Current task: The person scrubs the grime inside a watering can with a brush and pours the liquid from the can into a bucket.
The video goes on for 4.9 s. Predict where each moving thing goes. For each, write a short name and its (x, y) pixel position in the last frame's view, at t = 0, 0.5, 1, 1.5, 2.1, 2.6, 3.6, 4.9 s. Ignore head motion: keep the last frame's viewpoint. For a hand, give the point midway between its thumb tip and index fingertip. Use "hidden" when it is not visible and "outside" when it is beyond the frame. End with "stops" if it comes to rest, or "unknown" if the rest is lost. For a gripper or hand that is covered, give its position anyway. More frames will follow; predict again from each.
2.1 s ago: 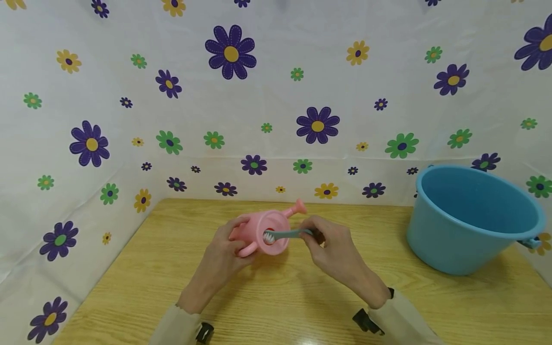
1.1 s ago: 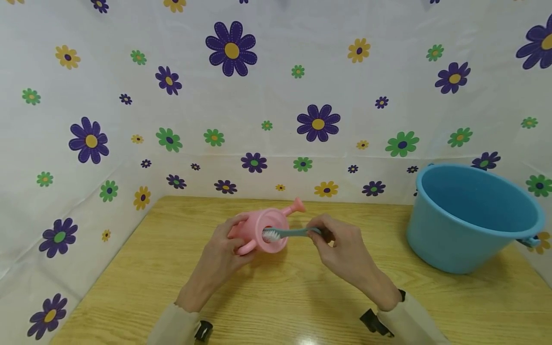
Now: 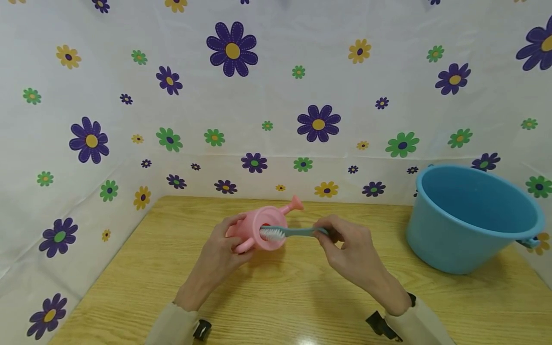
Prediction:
blue scrub brush: (297, 232) (299, 231) (312, 224) (332, 222) (338, 232) (338, 233) (336, 254) (337, 256)
right hand: (304, 228) (308, 228) (324, 223) (341, 218) (343, 225) (342, 228) (343, 263) (348, 252)

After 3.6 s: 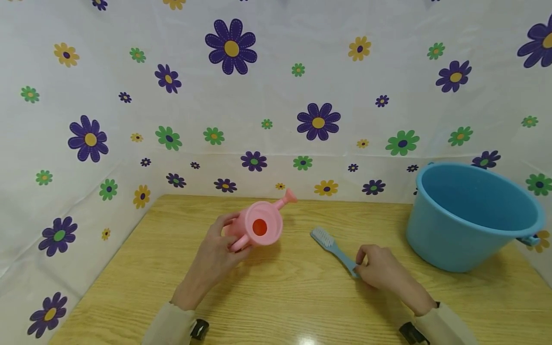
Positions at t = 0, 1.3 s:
right hand: (343, 261) (347, 250)

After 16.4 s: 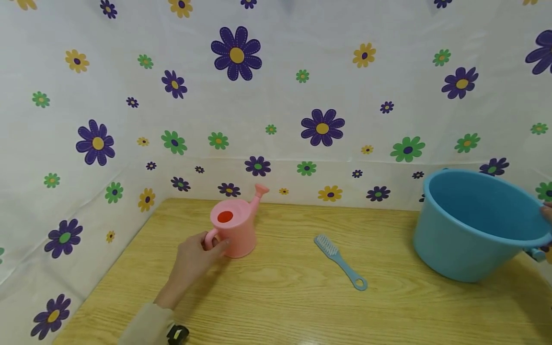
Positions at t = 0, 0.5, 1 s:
left hand: (218, 242) (211, 233) (210, 232)

